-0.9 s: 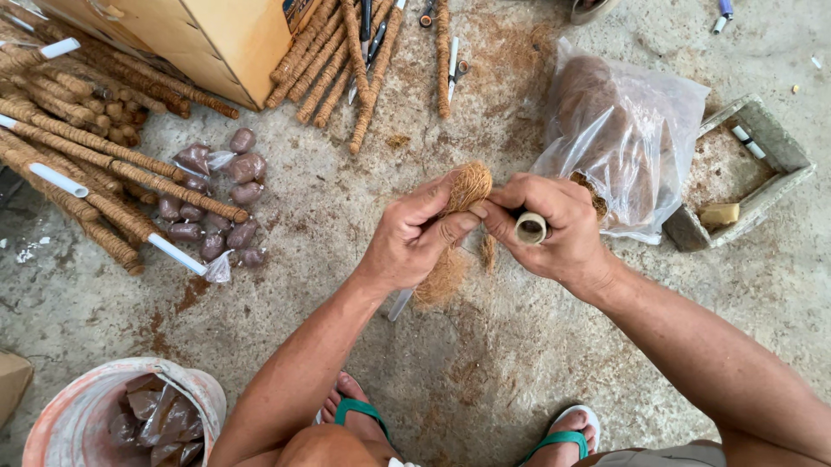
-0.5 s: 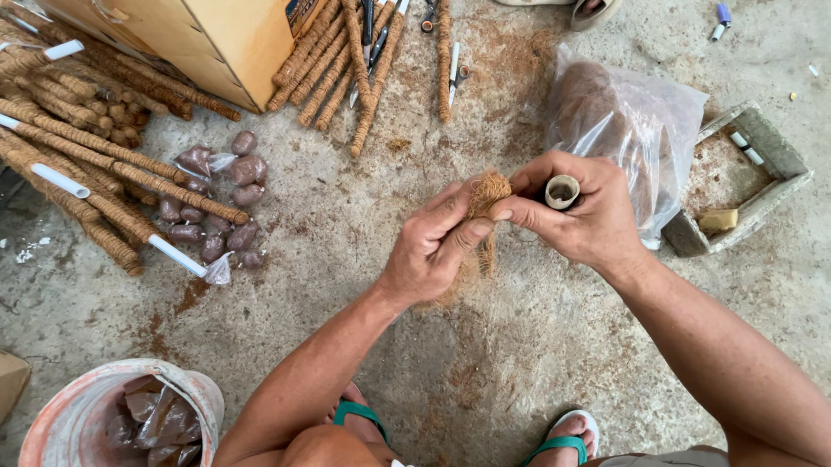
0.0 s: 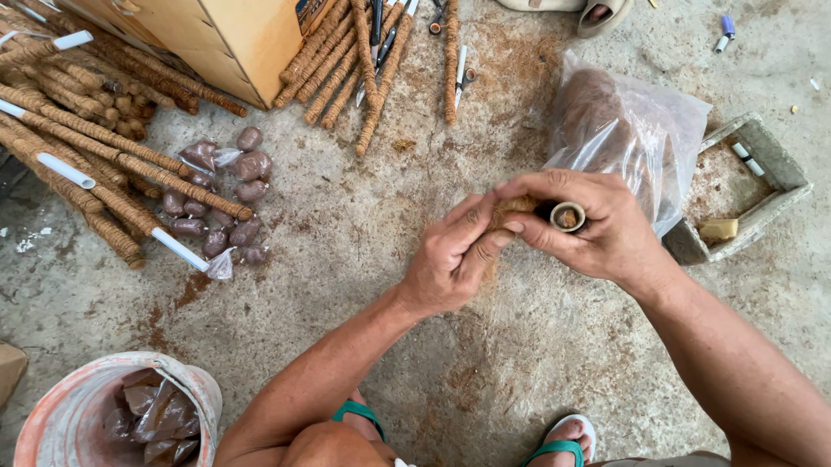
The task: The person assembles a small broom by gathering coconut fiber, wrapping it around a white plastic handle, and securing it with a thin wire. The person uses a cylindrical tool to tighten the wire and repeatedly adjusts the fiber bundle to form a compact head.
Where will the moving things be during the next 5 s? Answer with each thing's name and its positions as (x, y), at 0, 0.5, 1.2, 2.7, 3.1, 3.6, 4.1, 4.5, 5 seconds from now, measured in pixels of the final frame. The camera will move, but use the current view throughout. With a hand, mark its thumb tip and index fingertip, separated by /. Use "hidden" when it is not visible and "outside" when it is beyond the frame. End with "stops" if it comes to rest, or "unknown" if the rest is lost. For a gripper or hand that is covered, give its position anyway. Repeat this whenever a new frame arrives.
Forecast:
white plastic pole with coconut fiber head: (503, 215) (498, 226) (485, 222) (484, 215) (514, 223) (542, 247) (469, 208) (350, 235) (415, 239)
cylindrical wire spool tube: (566, 217) (555, 205) (549, 209) (628, 199) (604, 249) (605, 173) (611, 216) (617, 274) (625, 213)
left hand: (508, 243)/(517, 193) (501, 247)/(517, 200) (510, 240)/(526, 200) (498, 235)/(507, 202) (524, 251)/(538, 217) (544, 275)/(559, 243) (501, 201)/(519, 185) (503, 195)/(499, 189) (571, 280)/(572, 260)
right hand: (514, 231)/(511, 188) (514, 221)/(515, 200) (505, 227)/(504, 200) (558, 203)/(560, 190) (552, 244)/(556, 231) (562, 202)/(562, 187) (578, 236)/(570, 226) (585, 261)/(576, 257) (602, 224)/(602, 225)

